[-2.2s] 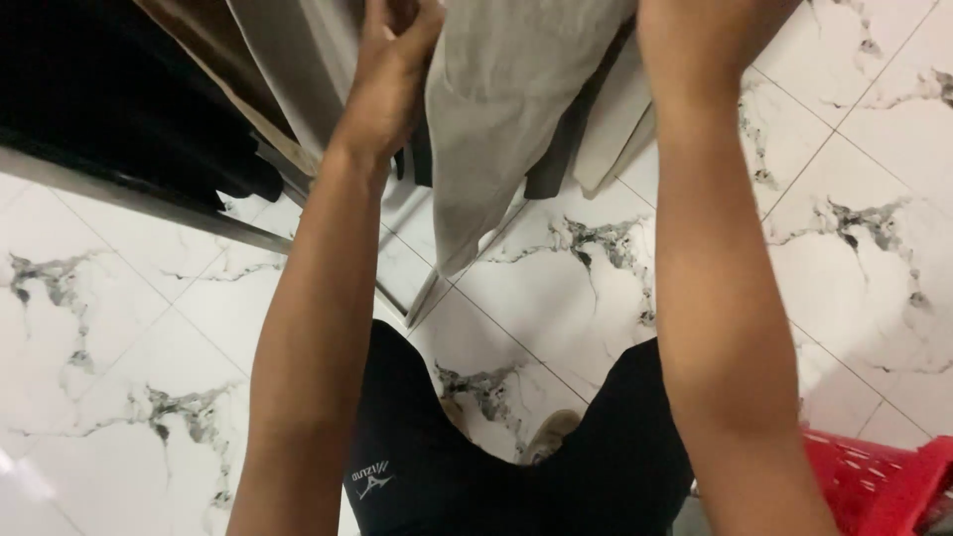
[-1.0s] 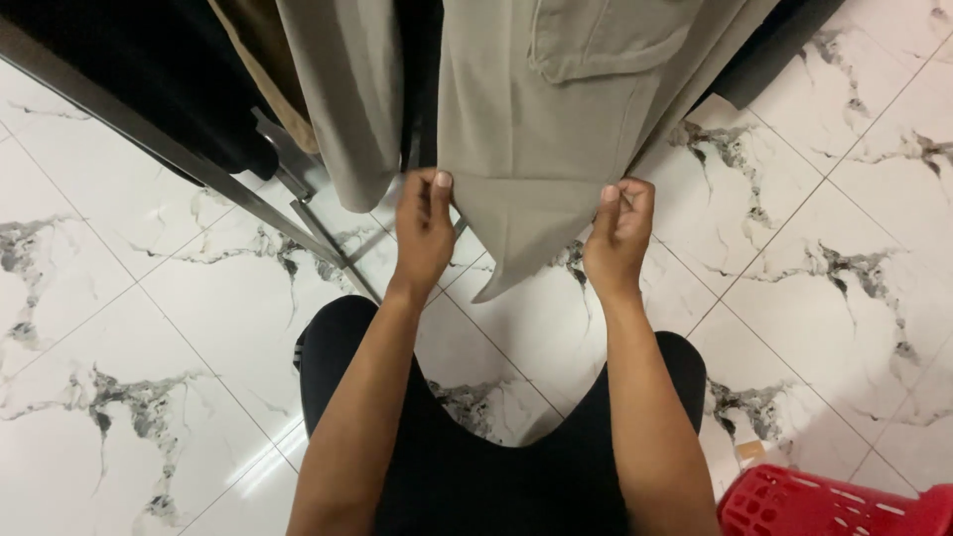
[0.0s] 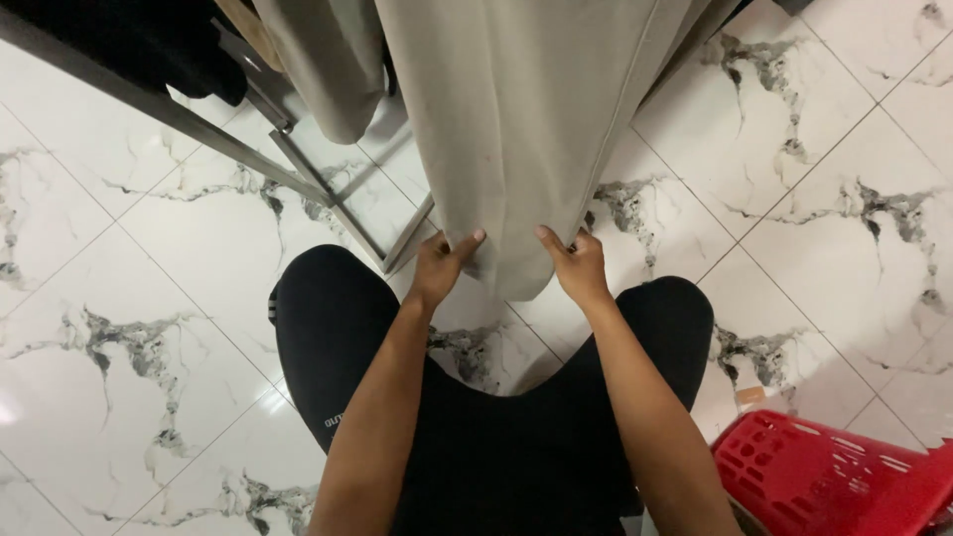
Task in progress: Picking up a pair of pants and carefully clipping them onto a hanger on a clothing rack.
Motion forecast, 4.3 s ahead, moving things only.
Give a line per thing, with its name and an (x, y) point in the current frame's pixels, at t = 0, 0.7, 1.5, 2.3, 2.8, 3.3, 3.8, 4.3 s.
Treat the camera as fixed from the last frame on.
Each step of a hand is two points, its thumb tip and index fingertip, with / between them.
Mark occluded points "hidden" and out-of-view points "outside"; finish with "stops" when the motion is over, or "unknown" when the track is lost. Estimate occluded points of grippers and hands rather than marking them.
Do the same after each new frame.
khaki cargo pants: (521, 97) (511, 132) (507, 108) (528, 73) (521, 60) outside outside outside
left hand: (493, 228)/(480, 229) (478, 233)/(468, 237) (462, 242)/(444, 240) (462, 202)/(482, 242) (435, 181)/(422, 183) (432, 50)/(461, 101) (378, 66)/(414, 132) outside
right hand: (534, 227)/(546, 245) (543, 247)/(536, 257) (563, 265)/(558, 285) (545, 198)/(546, 236) (572, 227)/(566, 256) (602, 87)/(590, 114) (645, 99)/(616, 147) outside

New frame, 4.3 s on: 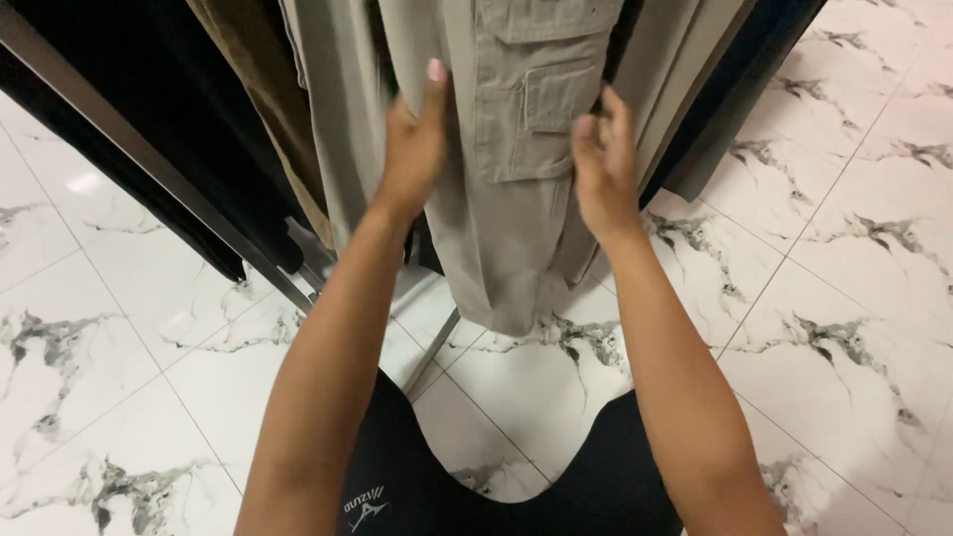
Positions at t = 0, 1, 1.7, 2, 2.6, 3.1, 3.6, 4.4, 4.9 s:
khaki cargo pants: (514, 119) (508, 77) (494, 187) (495, 220) (516, 274) (498, 230) (505, 205) (475, 233) (489, 271)
left hand: (432, 68)/(443, 66) outside/(386, 12) (441, 242)/(441, 232) (445, 316)/(446, 310) (450, 376)/(449, 377) (414, 333)/(411, 323) (389, 410)/(378, 396) (350, 400)/(339, 380) (394, 365)/(400, 371)
right hand: (584, 126)/(592, 99) outside (529, 216)/(559, 219) (531, 308)/(539, 318) (532, 376)/(540, 387) (424, 334)/(424, 330) (362, 186)/(393, 169) (451, 298)/(431, 300) (466, 365)/(474, 365)

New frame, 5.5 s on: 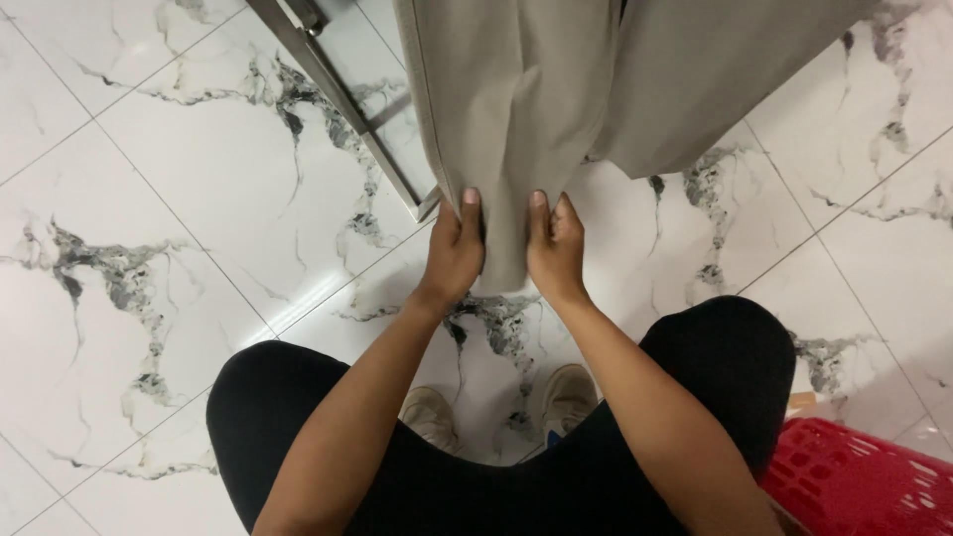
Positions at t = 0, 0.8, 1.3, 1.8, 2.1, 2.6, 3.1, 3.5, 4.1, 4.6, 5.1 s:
khaki cargo pants: (603, 82) (586, 66) (595, 57) (623, 2) outside outside outside hidden hidden hidden hidden
left hand: (458, 180)/(457, 171) (421, 172)/(416, 189) (454, 159)/(457, 211) (485, 163)/(484, 230) (455, 149)/(429, 140) outside/(376, 94) outside unknown
right hand: (541, 194)/(546, 213) (563, 195)/(564, 221) (558, 176)/(561, 200) (585, 160)/(574, 196) (586, 196)/(575, 233) (593, 5)/(581, 91) (635, 120)/(603, 153) unknown

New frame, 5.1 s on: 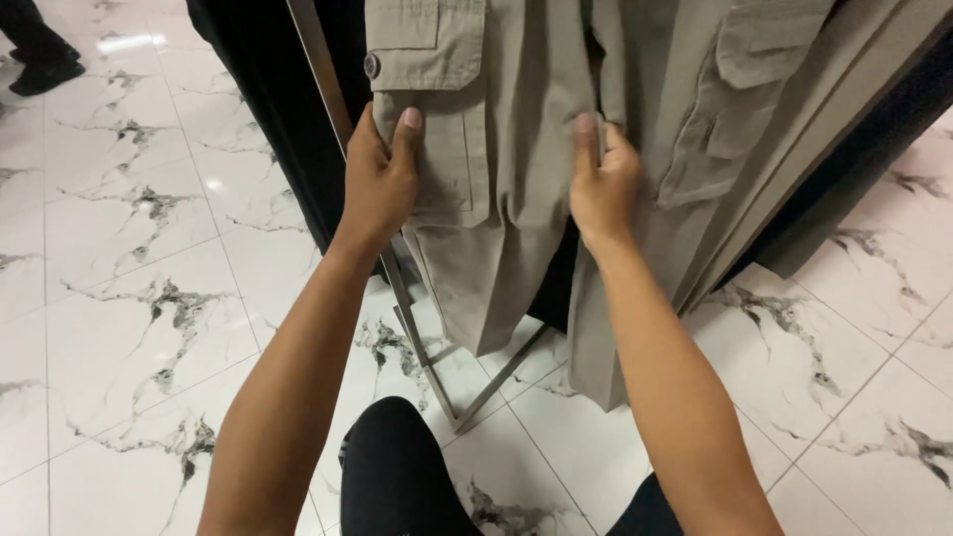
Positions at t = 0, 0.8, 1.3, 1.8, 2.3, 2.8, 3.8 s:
khaki cargo pants: (558, 127) (569, 125) (549, 116) (560, 187) (553, 288) (544, 319) (547, 266)
left hand: (398, 108)/(402, 106) (427, 8)/(436, 34) (374, 13)/(382, 25) (459, 274)/(455, 269) (476, 410)/(475, 405) (469, 394)/(474, 397) (467, 369)/(477, 389)
right hand: (612, 113)/(596, 125) (616, 3)/(580, 37) (596, 41)/(637, 92) (526, 233)/(554, 245) (528, 398)/(537, 403) (533, 409)/(536, 430) (553, 379)/(547, 402)

